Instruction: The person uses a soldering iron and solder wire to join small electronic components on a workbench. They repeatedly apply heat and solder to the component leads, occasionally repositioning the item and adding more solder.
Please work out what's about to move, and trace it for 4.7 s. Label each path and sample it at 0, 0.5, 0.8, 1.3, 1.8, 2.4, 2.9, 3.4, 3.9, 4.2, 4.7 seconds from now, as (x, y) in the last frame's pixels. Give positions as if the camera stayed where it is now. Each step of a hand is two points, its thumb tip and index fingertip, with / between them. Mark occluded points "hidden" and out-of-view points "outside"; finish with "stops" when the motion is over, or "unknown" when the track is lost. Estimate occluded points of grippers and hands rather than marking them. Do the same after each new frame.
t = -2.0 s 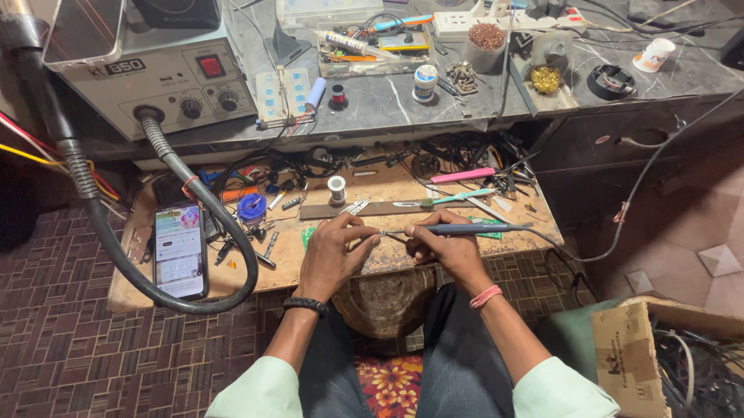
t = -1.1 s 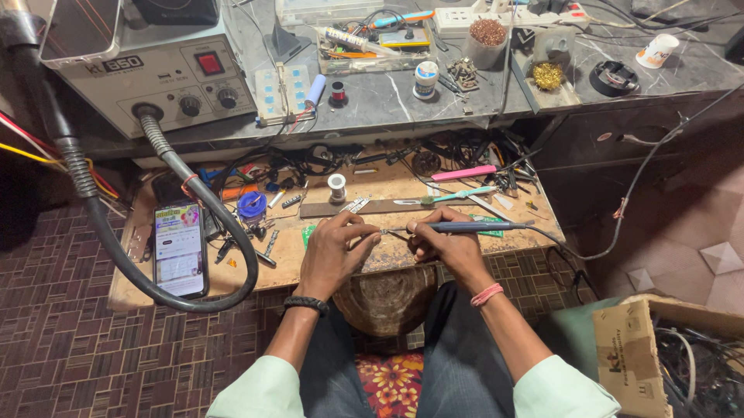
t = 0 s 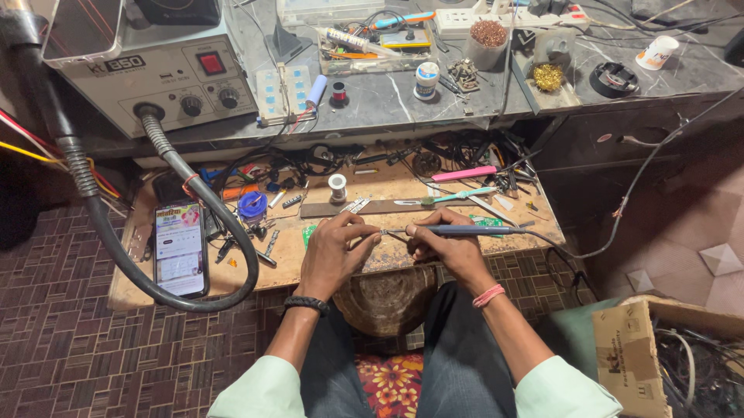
left hand: (378, 238)/(375, 231) (378, 239)/(375, 232) (378, 239)/(375, 233) (378, 238)/(375, 231) (377, 239)/(374, 232) (378, 238)/(375, 231) (379, 238)/(375, 232) (379, 238)/(375, 232) (379, 239)/(375, 234) (379, 238)/(375, 233) (354, 221)/(357, 216)

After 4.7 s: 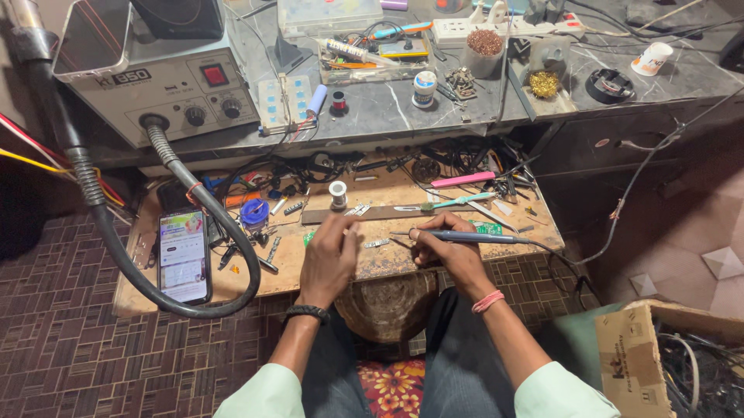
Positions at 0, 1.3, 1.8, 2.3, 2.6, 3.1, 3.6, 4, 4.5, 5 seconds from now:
white solder wire spool: (338, 194) (339, 192) (353, 219) (361, 230) (368, 239) (365, 244) (365, 243) (362, 242) (362, 240) (362, 234)
small narrow circuit board: (375, 243) (375, 243) (375, 243) (375, 243) (375, 243) (385, 239) (386, 239) (384, 238) (383, 237) (381, 229)
left hand: (355, 227)/(358, 222) (351, 200)/(337, 186) (356, 224)/(353, 213) (373, 233)/(369, 224) (374, 241)/(373, 233) (379, 244)/(374, 241) (378, 243)/(376, 238) (374, 240)/(372, 238) (377, 239)/(372, 237) (377, 233)/(373, 228)

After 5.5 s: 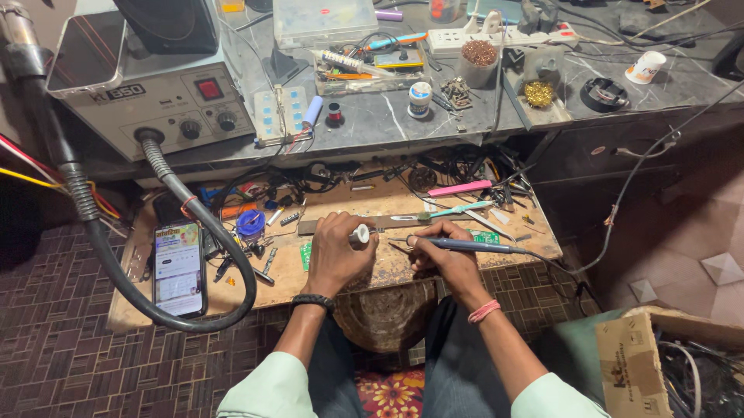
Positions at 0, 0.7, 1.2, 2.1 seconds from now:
white solder wire spool: (359, 236) (357, 237) (359, 236) (332, 229)
left hand: (375, 237)/(370, 227) (372, 231)/(367, 229) (372, 229)/(367, 228) (351, 218)/(351, 218)

